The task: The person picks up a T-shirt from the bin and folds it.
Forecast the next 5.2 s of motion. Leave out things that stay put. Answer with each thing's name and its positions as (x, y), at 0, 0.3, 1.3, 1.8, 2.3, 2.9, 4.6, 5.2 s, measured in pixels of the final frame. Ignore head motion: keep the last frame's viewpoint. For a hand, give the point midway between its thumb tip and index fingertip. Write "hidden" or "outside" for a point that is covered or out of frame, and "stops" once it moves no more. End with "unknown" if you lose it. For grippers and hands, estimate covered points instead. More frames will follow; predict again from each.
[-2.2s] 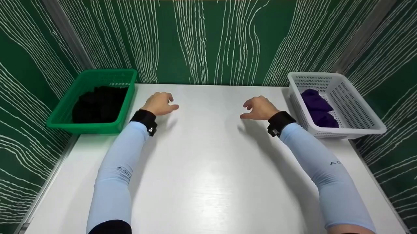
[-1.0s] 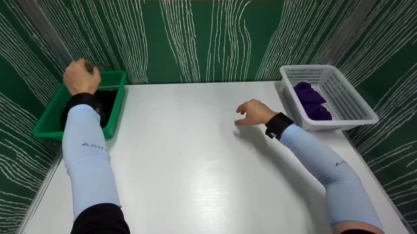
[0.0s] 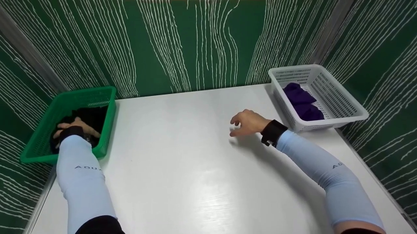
black T-shirt: (88, 121) (89, 119) (85, 123) (85, 118) (105, 95) (135, 89) (179, 129) (189, 105)
left hand: (97, 124) (97, 127) (75, 123) (71, 106) (104, 75) (149, 63) (191, 108) (151, 91)
right hand: (239, 128) (238, 129) (237, 131) (235, 132) (232, 132) (228, 130) (208, 122) (278, 70)

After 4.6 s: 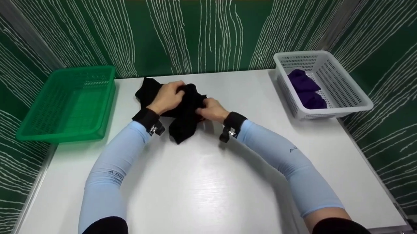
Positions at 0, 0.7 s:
black T-shirt: (179, 109) (191, 85)
left hand: (192, 90) (151, 70)
right hand: (209, 105) (284, 54)

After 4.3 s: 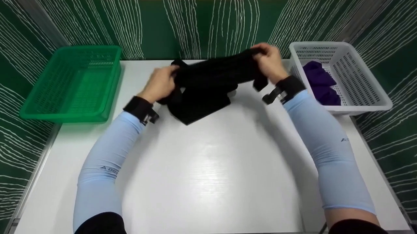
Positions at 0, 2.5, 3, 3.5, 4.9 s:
black T-shirt: (210, 83) (205, 105) (209, 106) (213, 114) (207, 105)
left hand: (184, 71) (173, 105) (182, 104) (190, 106) (218, 137)
right hand: (262, 51) (255, 107) (262, 115) (254, 99) (255, 142)

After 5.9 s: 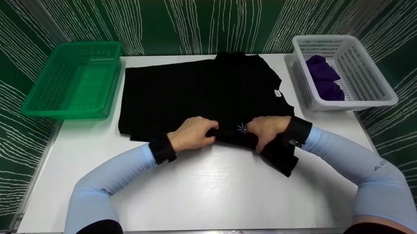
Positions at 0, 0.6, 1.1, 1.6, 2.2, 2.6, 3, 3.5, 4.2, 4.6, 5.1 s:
left hand: (224, 132) (160, 119) (131, 137) (130, 113) (133, 106) (124, 114) (127, 113) (129, 120) (182, 107) (181, 102) (152, 103)
right hand: (265, 146) (275, 150) (288, 148) (280, 101) (278, 76) (287, 111) (292, 115) (295, 114) (256, 109) (270, 109) (282, 108)

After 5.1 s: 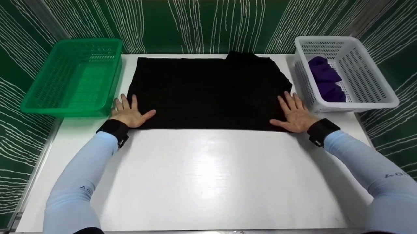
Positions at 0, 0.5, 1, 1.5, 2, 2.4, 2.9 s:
black T-shirt: (210, 94) (210, 93) (211, 104) (211, 111) stops
left hand: (154, 102) (188, 111) (188, 128) (177, 104) (154, 78) (154, 78) (154, 71)
right hand: (283, 109) (260, 115) (260, 129) (267, 93) (263, 62) (260, 63) (273, 48)

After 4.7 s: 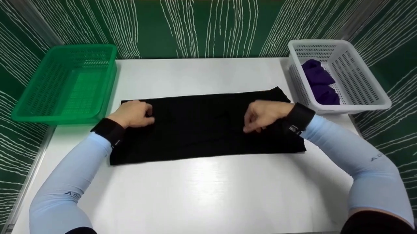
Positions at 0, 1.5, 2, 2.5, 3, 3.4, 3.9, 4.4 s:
black T-shirt: (207, 126) (206, 125) (206, 119) (206, 125) (222, 127) stops
left hand: (161, 115) (175, 106) (181, 111) (200, 128) (229, 136) (236, 140) (219, 165) (202, 199)
right hand: (253, 128) (256, 117) (249, 105) (236, 86) (217, 84) (222, 83) (247, 127) (267, 195)

